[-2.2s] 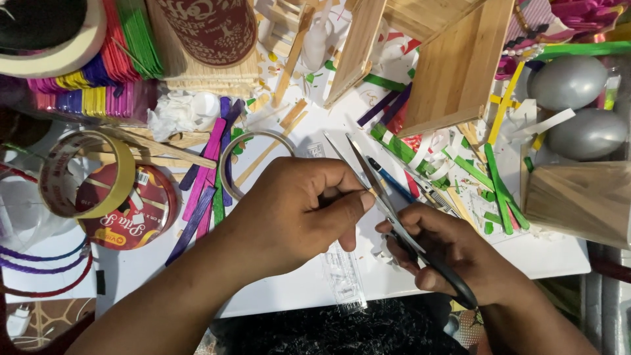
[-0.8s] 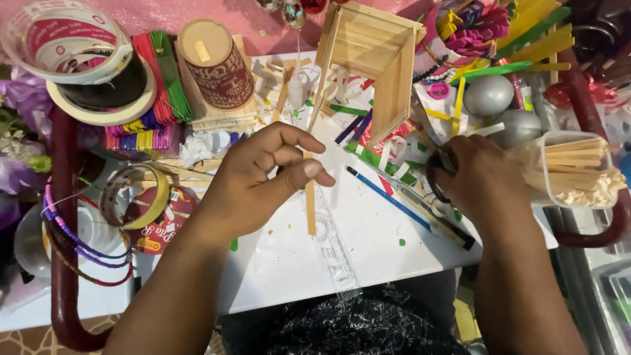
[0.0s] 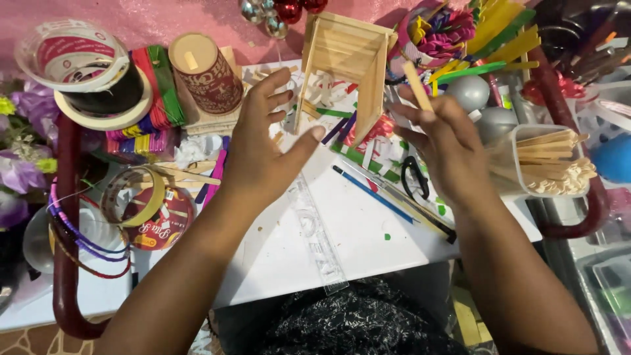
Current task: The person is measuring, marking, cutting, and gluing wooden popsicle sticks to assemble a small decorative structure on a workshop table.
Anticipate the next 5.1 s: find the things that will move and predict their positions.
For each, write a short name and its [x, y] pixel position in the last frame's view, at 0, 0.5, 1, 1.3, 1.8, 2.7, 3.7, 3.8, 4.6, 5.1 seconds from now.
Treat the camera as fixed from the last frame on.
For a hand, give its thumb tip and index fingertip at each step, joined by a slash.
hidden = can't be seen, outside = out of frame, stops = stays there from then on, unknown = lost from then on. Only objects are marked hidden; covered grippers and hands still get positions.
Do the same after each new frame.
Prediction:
plain wooden popsicle stick: [420, 93] [386, 92] [397, 138] [391, 164] [392, 170] [348, 181] [354, 183] stops
three-walled popsicle stick structure: [345, 69] [344, 75] [336, 104] [339, 125] stops
left hand: [314, 127]/[287, 73] [303, 121]/[314, 103] [303, 176]/[316, 161] [304, 193]/[314, 178] [302, 208]/[296, 177] [309, 193]/[306, 187] [318, 200]/[310, 187] [316, 196]/[309, 187] stops
right hand: [425, 113]/[419, 122] [394, 101]/[388, 108] [411, 149]/[402, 144] [409, 173]/[402, 169] [415, 170]/[395, 159] [383, 182]/[384, 163] [396, 188]/[390, 170] [396, 188]/[391, 169] [399, 187]/[398, 175] [396, 187]/[398, 175]

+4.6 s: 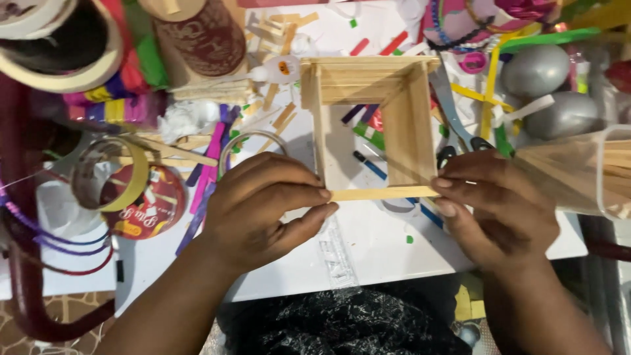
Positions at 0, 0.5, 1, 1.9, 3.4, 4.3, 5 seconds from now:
plain wooden popsicle stick: [383, 193] [382, 194] [381, 193] [381, 194] [386, 195] [362, 200] [356, 204]
three-walled popsicle stick structure: [373, 112] [373, 112] [373, 112] [373, 112] [372, 117] [356, 117] [343, 116]
shiny red packet with purple edge: [379, 118] [379, 118] [379, 118] [379, 118] [379, 118] [455, 96] [465, 82]
green popsicle stick: [371, 136] [371, 136] [371, 136] [371, 136] [371, 136] [420, 113] [418, 97]
left hand: [335, 204]/[325, 195] [335, 203]/[325, 197] [329, 205]/[326, 196] [331, 202]/[327, 196] [330, 204]/[324, 200] [307, 208]/[300, 208] [301, 212]/[294, 212]
right hand: [442, 201]/[441, 185] [437, 200]/[443, 185] [445, 195]/[440, 185] [438, 197]/[443, 188] [420, 211]/[432, 209] [425, 174]/[433, 175] [410, 142]/[401, 115]

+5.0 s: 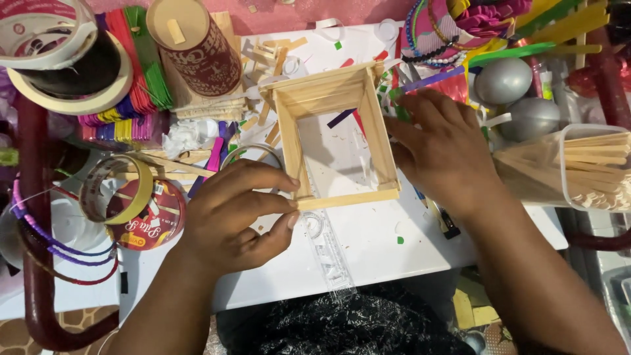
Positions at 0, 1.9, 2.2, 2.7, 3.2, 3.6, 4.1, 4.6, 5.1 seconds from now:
plain wooden popsicle stick: [345, 200] [361, 195] [362, 193] [362, 192] stops
three-walled popsicle stick structure: [330, 124] [341, 118] stops
clear plastic ruler: [325, 243] [479, 176] [445, 103] [405, 118] stops
left hand: [296, 210]/[289, 209] [311, 206]/[306, 205] [314, 209]/[307, 204] [313, 204]/[305, 204] [316, 206]/[306, 202] [321, 204]/[308, 196] [320, 206]/[311, 198] [319, 202]/[313, 198] [330, 208]/[321, 194]
right hand: [395, 147]/[385, 123] [561, 202]/[592, 192] [450, 174]/[437, 144] [439, 184]/[428, 157] [408, 189]/[403, 171] [408, 184]/[405, 175] [408, 184]/[408, 175] [410, 187]/[415, 176] [414, 189]/[411, 178]

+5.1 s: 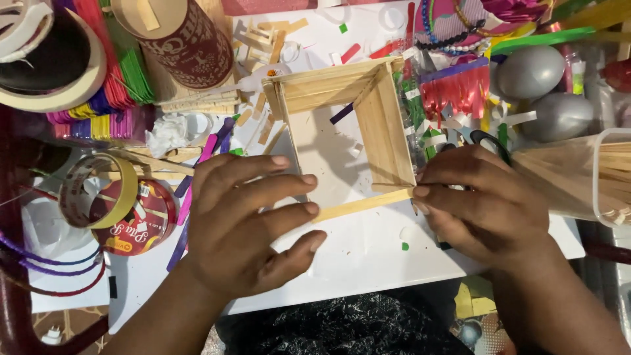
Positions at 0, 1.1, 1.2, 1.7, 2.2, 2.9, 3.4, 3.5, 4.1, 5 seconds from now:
plain wooden popsicle stick: [363, 204] [375, 202] [375, 202] [374, 201] [367, 202] stops
left hand: [326, 230]/[316, 213] [362, 208]/[358, 210] [363, 207]/[359, 210] [361, 212]/[354, 206] [325, 218]/[309, 209] [316, 220]/[301, 214] [318, 223]/[306, 215] [315, 220]/[303, 212] [314, 223]/[298, 212] [313, 217]/[300, 217]

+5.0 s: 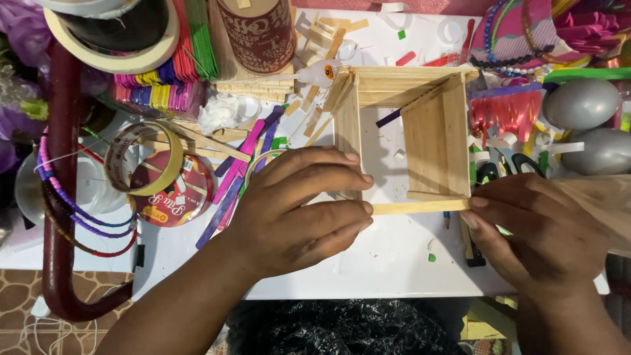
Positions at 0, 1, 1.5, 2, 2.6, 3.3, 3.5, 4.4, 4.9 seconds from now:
plain wooden popsicle stick: [418, 207] [419, 205] [422, 205] [420, 204] [420, 204] [456, 201] [462, 202] stops
left hand: [372, 213]/[363, 210] [371, 208]/[364, 211] [371, 211]/[365, 209] [373, 211]/[366, 209] [376, 217]/[368, 211] [462, 213]/[471, 205] [463, 209]/[470, 204] [454, 205]/[473, 206] [456, 206]/[477, 205]
right hand: [469, 210]/[475, 203] [478, 213]/[481, 203] [478, 216]/[482, 203] [477, 217]/[479, 205] [479, 218]/[476, 207] [476, 219]/[473, 209] [469, 218]/[482, 206] [463, 217]/[479, 206] [458, 219]/[478, 204]

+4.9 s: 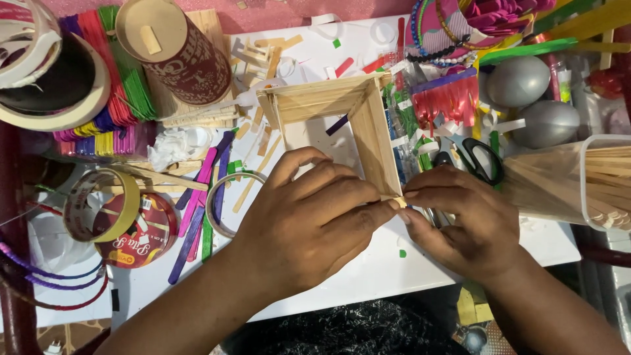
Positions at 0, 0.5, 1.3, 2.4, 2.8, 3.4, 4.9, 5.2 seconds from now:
small white glue bottle: [253, 96] [253, 96] [253, 96] [253, 96] [253, 96] [265, 96] outside [567, 4]
left hand: [377, 208]/[396, 204] [376, 208]/[395, 204] [375, 210]/[391, 207] [370, 213]/[380, 209] [371, 203]/[383, 201] [373, 203]/[388, 200] [370, 213]/[385, 214] [376, 211]/[386, 213]
right hand: [401, 215]/[414, 199] [402, 216]/[414, 199] [416, 220]/[423, 198] [302, 58]/[286, 61] [281, 90]/[255, 80] [281, 105]/[258, 92] [346, 29]/outside [508, 65]/[501, 19]

